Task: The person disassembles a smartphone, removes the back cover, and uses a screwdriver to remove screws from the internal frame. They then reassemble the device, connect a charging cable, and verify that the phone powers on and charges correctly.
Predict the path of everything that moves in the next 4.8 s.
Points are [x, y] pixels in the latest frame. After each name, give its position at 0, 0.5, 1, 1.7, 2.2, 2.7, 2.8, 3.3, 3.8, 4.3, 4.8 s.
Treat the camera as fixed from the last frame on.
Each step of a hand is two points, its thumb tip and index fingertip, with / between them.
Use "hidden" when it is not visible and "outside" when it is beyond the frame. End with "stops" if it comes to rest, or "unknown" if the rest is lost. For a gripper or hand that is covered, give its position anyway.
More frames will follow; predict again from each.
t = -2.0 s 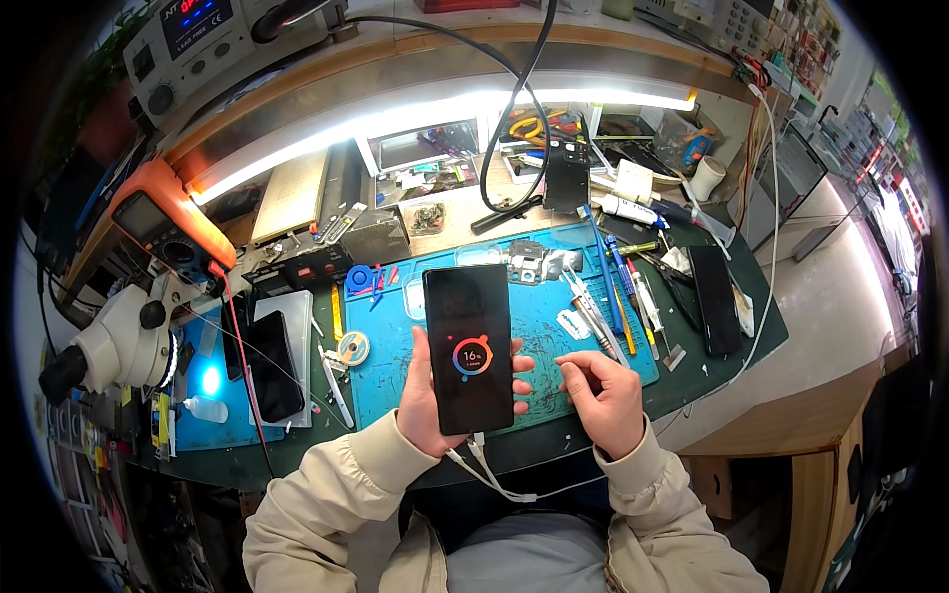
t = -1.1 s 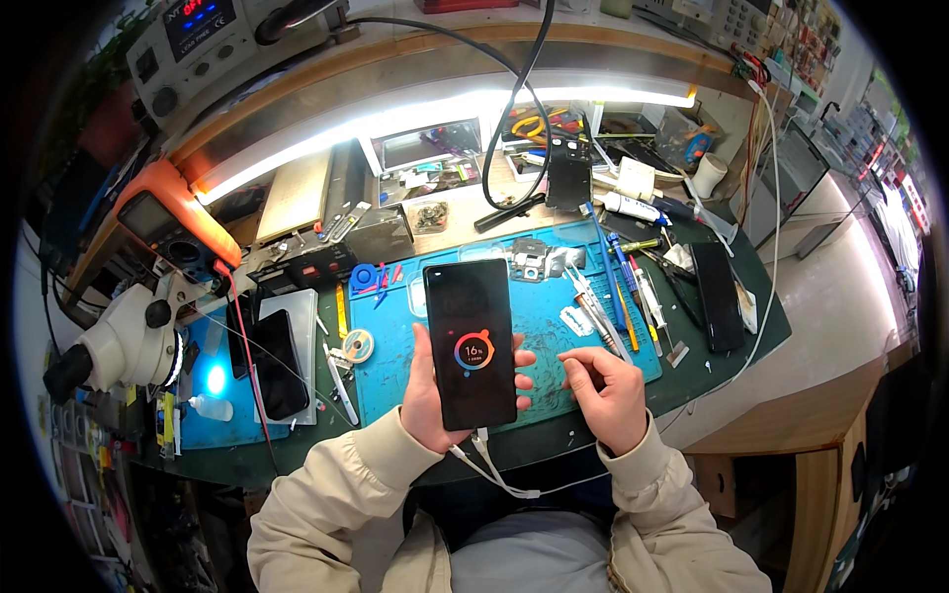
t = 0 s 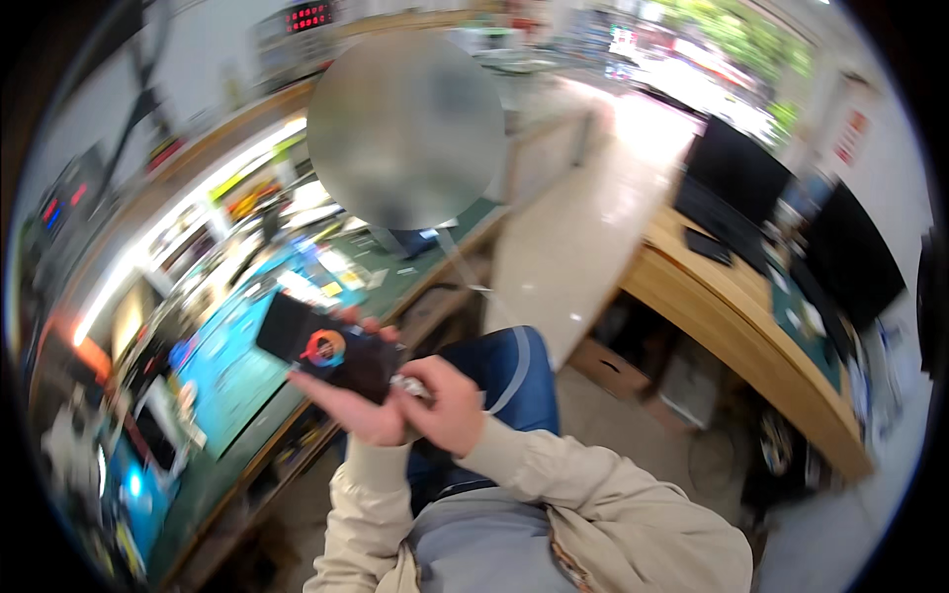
black smartphone: [329, 348] [506, 297] [698, 298] [770, 246] [771, 250] [775, 260] [774, 265] [774, 272] stops
white multi-head charging cable: [430, 394] [487, 286] stops
white single charging cable: hidden [782, 308] [782, 308] [772, 290] [777, 287] [788, 239] stops
left hand: [284, 372]/[330, 312] [465, 283]/[520, 268] [679, 271]/[715, 301] [756, 227]/[781, 243] [756, 231]/[783, 251] [760, 236]/[787, 261] [760, 242]/[785, 268] [760, 246]/[784, 274] stops
right hand: [399, 392]/[403, 371] [580, 328]/[586, 314] [771, 334]/[769, 327] [772, 292]/[765, 287] [771, 292]/[764, 293] [794, 270]/[790, 266] [789, 273]/[786, 269] [781, 286]/[775, 280] stops

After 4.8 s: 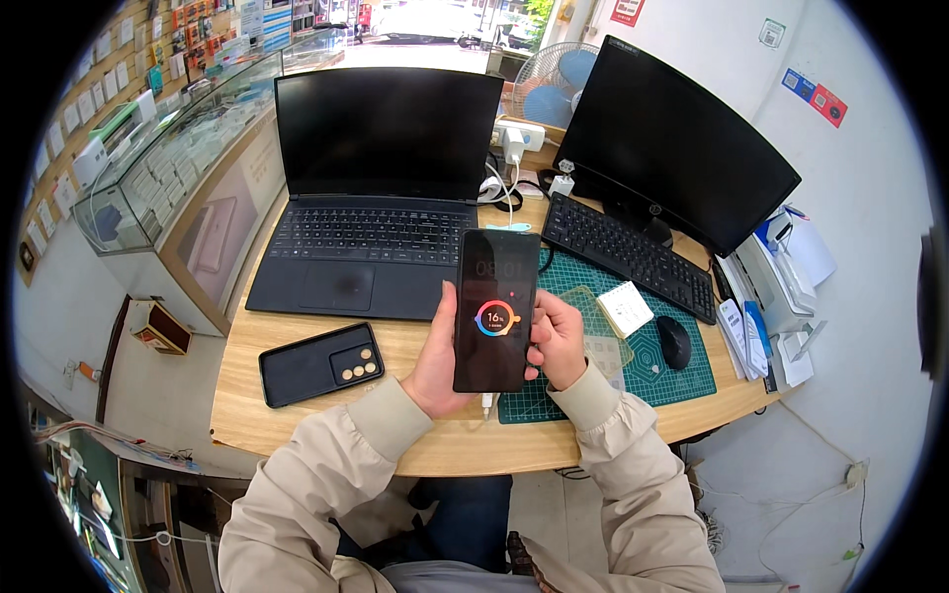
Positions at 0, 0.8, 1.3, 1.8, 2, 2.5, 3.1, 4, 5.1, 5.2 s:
black smartphone: [497, 311] [451, 277] [392, 239] [468, 286] [475, 288] [476, 291] [477, 292] [483, 291] [463, 323] [462, 330]
white single charging cable: [510, 215] [511, 351] [527, 339] [542, 348] [531, 380] stops
black phone case: [322, 365] [322, 365] [322, 365] [322, 365] [322, 365] [322, 365] [322, 365] [322, 365] [413, 334] [411, 336]
left hand: [438, 279]/[528, 304] [386, 261]/[485, 256] [339, 225]/[422, 205] [415, 262]/[492, 267] [418, 261]/[499, 266] [422, 262]/[504, 273] [426, 267]/[498, 269] [433, 264]/[502, 268] [413, 368]/[390, 288] [408, 374]/[380, 296]
right hand: [529, 311]/[506, 307] [519, 294]/[492, 305] [498, 349]/[510, 337] [530, 287]/[512, 304] [505, 310]/[484, 313] [508, 309]/[483, 310] [510, 309]/[485, 312] [517, 304]/[492, 302] [489, 318]/[477, 319] [486, 326]/[477, 328]

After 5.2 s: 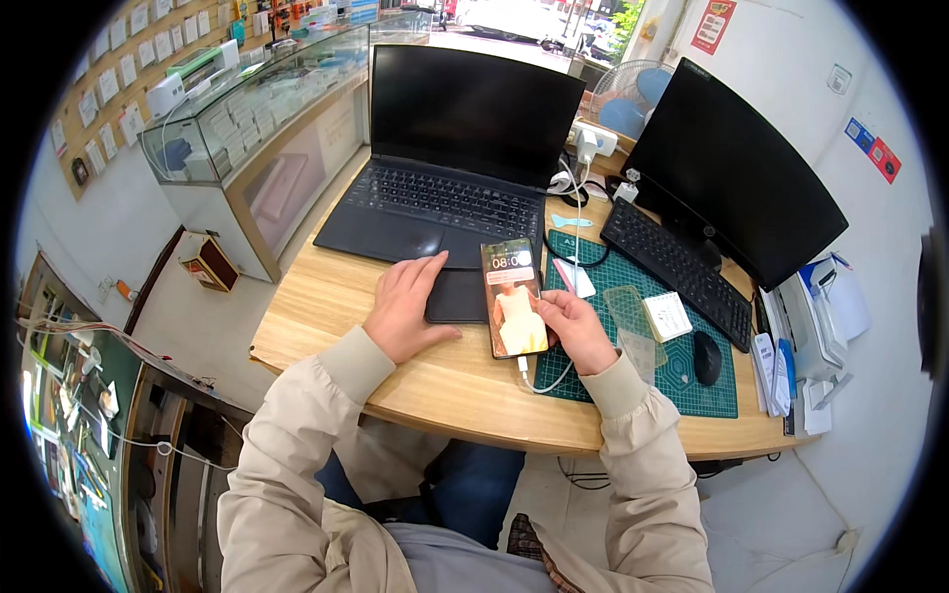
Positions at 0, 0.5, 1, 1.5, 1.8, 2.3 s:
left hand: [454, 334]/[444, 255] [453, 335]/[443, 257] [447, 311]/[432, 242] [277, 433]/[274, 406] [292, 522]/[257, 501] [245, 546]/[214, 539]
right hand: [536, 303]/[527, 304] [531, 307]/[543, 303] [576, 277]/[576, 279] [638, 278]/[645, 239] [579, 351]/[549, 309] unknown

